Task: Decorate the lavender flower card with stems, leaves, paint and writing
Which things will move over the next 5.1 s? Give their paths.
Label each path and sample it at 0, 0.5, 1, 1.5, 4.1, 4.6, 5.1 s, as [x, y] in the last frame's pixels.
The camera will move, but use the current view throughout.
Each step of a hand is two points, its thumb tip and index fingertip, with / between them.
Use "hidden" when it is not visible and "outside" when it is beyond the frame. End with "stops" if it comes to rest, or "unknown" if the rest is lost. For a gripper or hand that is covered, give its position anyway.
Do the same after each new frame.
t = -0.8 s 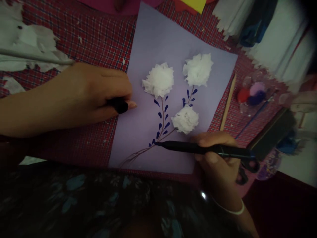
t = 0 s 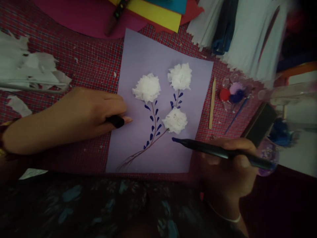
black marker with blue tip: [223, 153] [202, 161] [202, 158] [196, 164] [283, 123] [274, 118] [250, 146]
right hand: [238, 157]/[225, 150] [203, 166]/[200, 156] [203, 162]/[200, 154] [195, 169]/[194, 159] [290, 121]/[283, 120] [273, 112]/[268, 112] [256, 151]/[251, 140]

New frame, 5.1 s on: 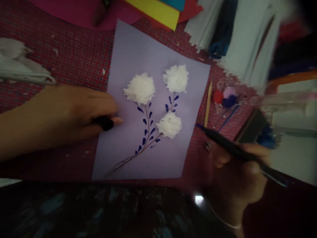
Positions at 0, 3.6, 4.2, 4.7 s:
black marker with blue tip: [242, 155] hidden [184, 176] [181, 173]
black marker cap: hidden [104, 121] [108, 117] [110, 113]

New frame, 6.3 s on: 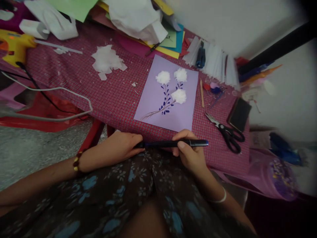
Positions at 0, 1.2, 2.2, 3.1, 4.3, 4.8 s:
lavender flower card: [168, 95] [168, 95] [168, 95] [168, 95] hidden [209, 0]
black marker with blue tip: [177, 143] [187, 158] [182, 138] [203, 123] [197, 113] [209, 93]
black marker cap: [140, 145] [160, 157] [156, 132] hidden hidden hidden
left hand: [143, 148]/[137, 149] [146, 149]/[164, 129] [161, 116]/[163, 127] [145, 80]/[147, 84] unknown
right hand: [177, 141]/[173, 140] [181, 160]/[170, 159] [178, 137]/[172, 136] [196, 124]/[192, 124] [208, 111]/[200, 115] [206, 97]/[203, 97]

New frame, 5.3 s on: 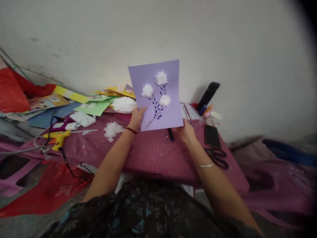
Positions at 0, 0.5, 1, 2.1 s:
lavender flower card: [158, 96] [165, 109] [171, 107] [162, 107]
left hand: [147, 108]/[147, 107] [132, 106]/[142, 108] [137, 109]/[146, 113] [153, 120]/[153, 118]
right hand: [182, 120]/[175, 124] [175, 124]/[174, 123] [181, 123]/[179, 122] [177, 124]/[175, 123]

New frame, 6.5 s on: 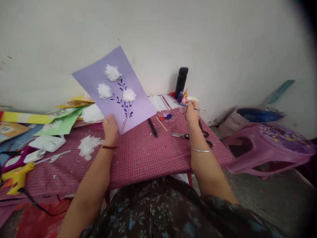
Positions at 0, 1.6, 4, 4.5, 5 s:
lavender flower card: [115, 93] [153, 111] hidden [167, 118] [155, 109]
thin blue paintbrush: [189, 106] hidden hidden [191, 130] [183, 120]
yellow flower card: [80, 101] [80, 101] [84, 93] [86, 91] [85, 101]
left hand: [110, 113]/[114, 114] [138, 122]/[140, 122] [89, 86]/[86, 88] [89, 88]/[88, 92] [121, 109]/[131, 112]
right hand: [190, 99]/[186, 102] [170, 108]/[171, 111] unknown

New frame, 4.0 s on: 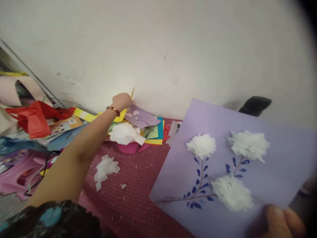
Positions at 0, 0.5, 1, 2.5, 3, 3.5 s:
lavender flower card: hidden [221, 172] [204, 153] [153, 125] [154, 127] hidden
thin blue paintbrush: hidden outside [267, 204] [239, 152] [230, 158] [248, 159]
yellow flower card: [125, 108] [128, 106] [123, 115] stops
left hand: [131, 102]/[128, 103] [130, 104]/[128, 108] [157, 145]/[166, 146] [142, 144]/[142, 142] [139, 144]/[138, 150] unknown

